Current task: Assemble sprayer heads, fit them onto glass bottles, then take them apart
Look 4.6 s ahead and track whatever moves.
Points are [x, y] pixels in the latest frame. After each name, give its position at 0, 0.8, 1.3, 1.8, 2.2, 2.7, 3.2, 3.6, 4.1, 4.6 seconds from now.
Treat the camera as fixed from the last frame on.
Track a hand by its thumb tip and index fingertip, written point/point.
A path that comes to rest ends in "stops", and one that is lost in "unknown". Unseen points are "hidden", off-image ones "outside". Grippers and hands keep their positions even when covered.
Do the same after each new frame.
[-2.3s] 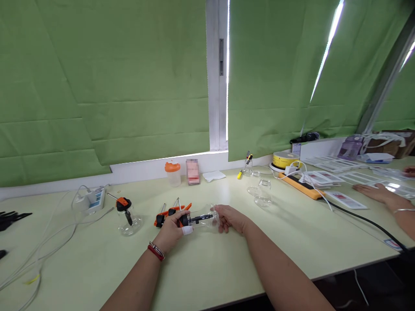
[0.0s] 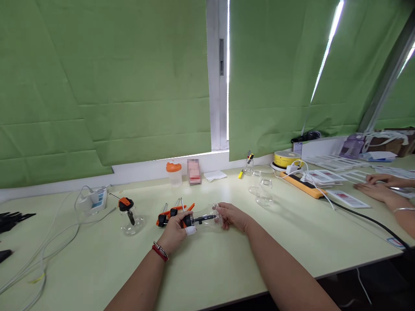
black and orange sprayer head: [189, 220] [189, 221] [190, 222] [190, 221] [189, 221] [189, 221] [181, 212] [109, 214] [102, 220] [120, 204]
clear glass bottle: [210, 217] [210, 217] [211, 218] [212, 218] [210, 218] [210, 218] [203, 221] [132, 224] [115, 238] [126, 222]
left hand: [197, 229]/[195, 213] [197, 229]/[195, 213] [198, 230]/[196, 214] [197, 230]/[196, 214] [197, 230]/[195, 213] [198, 229]/[196, 215] [187, 213]/[184, 200] [126, 207]/[100, 200] [118, 212]/[97, 214] [132, 218]/[111, 211]
right hand: [217, 208]/[213, 211] [218, 214]/[212, 203] [217, 207]/[213, 211] [219, 204]/[214, 214] [217, 213]/[212, 207] [216, 208]/[213, 213] [213, 214]/[205, 213] [208, 228]/[202, 219] [208, 230]/[202, 223] [208, 231]/[202, 223]

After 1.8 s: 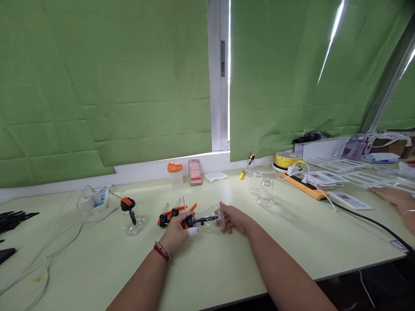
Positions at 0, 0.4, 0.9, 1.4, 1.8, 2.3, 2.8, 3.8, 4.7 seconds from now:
black and orange sprayer head: [191, 221] [190, 221] [190, 221] [182, 212] [112, 213] [104, 219] [122, 203] [124, 200] [124, 200]
clear glass bottle: [213, 219] [211, 218] [211, 218] [204, 221] [134, 224] [117, 237] [128, 222] [130, 217] [130, 217]
clear glass bottle: [266, 194] [266, 194] [266, 194] [266, 194] [266, 194] [266, 194] [266, 194] [267, 194] [225, 199]
left hand: [198, 230]/[197, 214] [198, 230]/[196, 214] [199, 229]/[197, 215] [189, 213]/[185, 200] [129, 206]/[103, 199] [120, 212]/[100, 213] [134, 217]/[113, 211] [177, 213]/[180, 204] [178, 222]/[184, 213]
right hand: [220, 205]/[215, 214] [218, 213]/[213, 208] [217, 208]/[214, 213] [214, 215]/[206, 213] [209, 228]/[203, 219] [209, 230]/[203, 223] [209, 231]/[203, 223] [255, 195]/[275, 191] [226, 212]/[228, 194]

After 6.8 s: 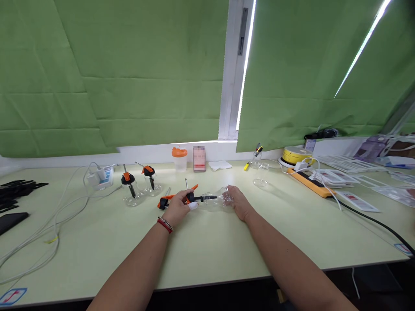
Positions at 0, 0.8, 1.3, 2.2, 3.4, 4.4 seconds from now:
left hand: [197, 204]/[195, 191] [201, 208]/[199, 194] [202, 209]/[200, 194] [202, 212]/[202, 198] stops
right hand: [229, 186]/[227, 189] [224, 188]/[222, 191] [224, 188]/[222, 191] [222, 197]/[221, 190] [225, 200]/[222, 192] [224, 207]/[223, 192]

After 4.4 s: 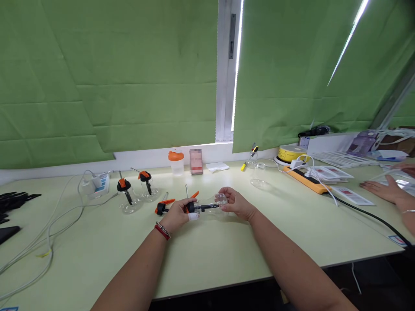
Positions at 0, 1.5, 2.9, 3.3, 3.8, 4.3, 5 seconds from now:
right hand: [223, 209]/[221, 194] [223, 210]/[221, 196] [221, 203]/[217, 188] [222, 194]/[216, 203] [221, 200]/[215, 196] [223, 204]/[217, 191] [222, 204]/[216, 192]

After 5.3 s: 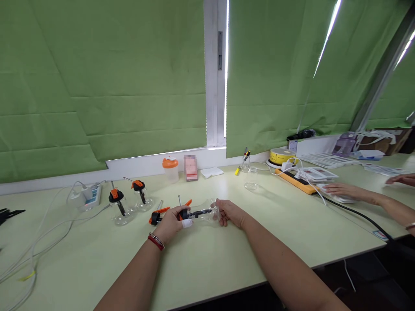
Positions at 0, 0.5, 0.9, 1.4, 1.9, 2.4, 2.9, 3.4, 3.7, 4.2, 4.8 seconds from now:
right hand: [216, 199]/[211, 208] [216, 203]/[211, 207] [216, 210]/[211, 198] [217, 211]/[211, 197] [216, 201]/[212, 215] [216, 201]/[212, 213] [216, 209]/[210, 202] [216, 203]/[210, 203] [215, 209]/[210, 201] [216, 210]/[210, 198] [215, 209]/[210, 197]

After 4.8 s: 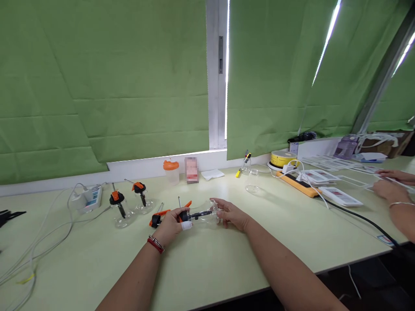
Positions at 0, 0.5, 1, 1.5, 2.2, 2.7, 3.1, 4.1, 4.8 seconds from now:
black and orange sprayer head: [184, 216] [184, 215] [186, 216] [185, 216] [185, 216] [185, 215] [186, 216] [186, 216] [180, 198]
clear glass bottle: [206, 213] [206, 213] [208, 215] [208, 216] [208, 215] [207, 213] [208, 215] [207, 214] [199, 208]
left hand: [192, 224]/[192, 210] [192, 224]/[191, 210] [193, 226]/[192, 211] [194, 226]/[193, 212] [194, 224]/[192, 211] [194, 224]/[192, 211] [195, 225]/[193, 211] [194, 225]/[193, 212] [186, 196]/[181, 188]
right hand: [216, 212]/[211, 200] [216, 210]/[211, 202] [216, 204]/[211, 211] [215, 208]/[210, 209] [215, 208]/[210, 207] [217, 213]/[212, 198] [217, 202]/[210, 212] [215, 209]/[209, 207] [212, 214]/[207, 205]

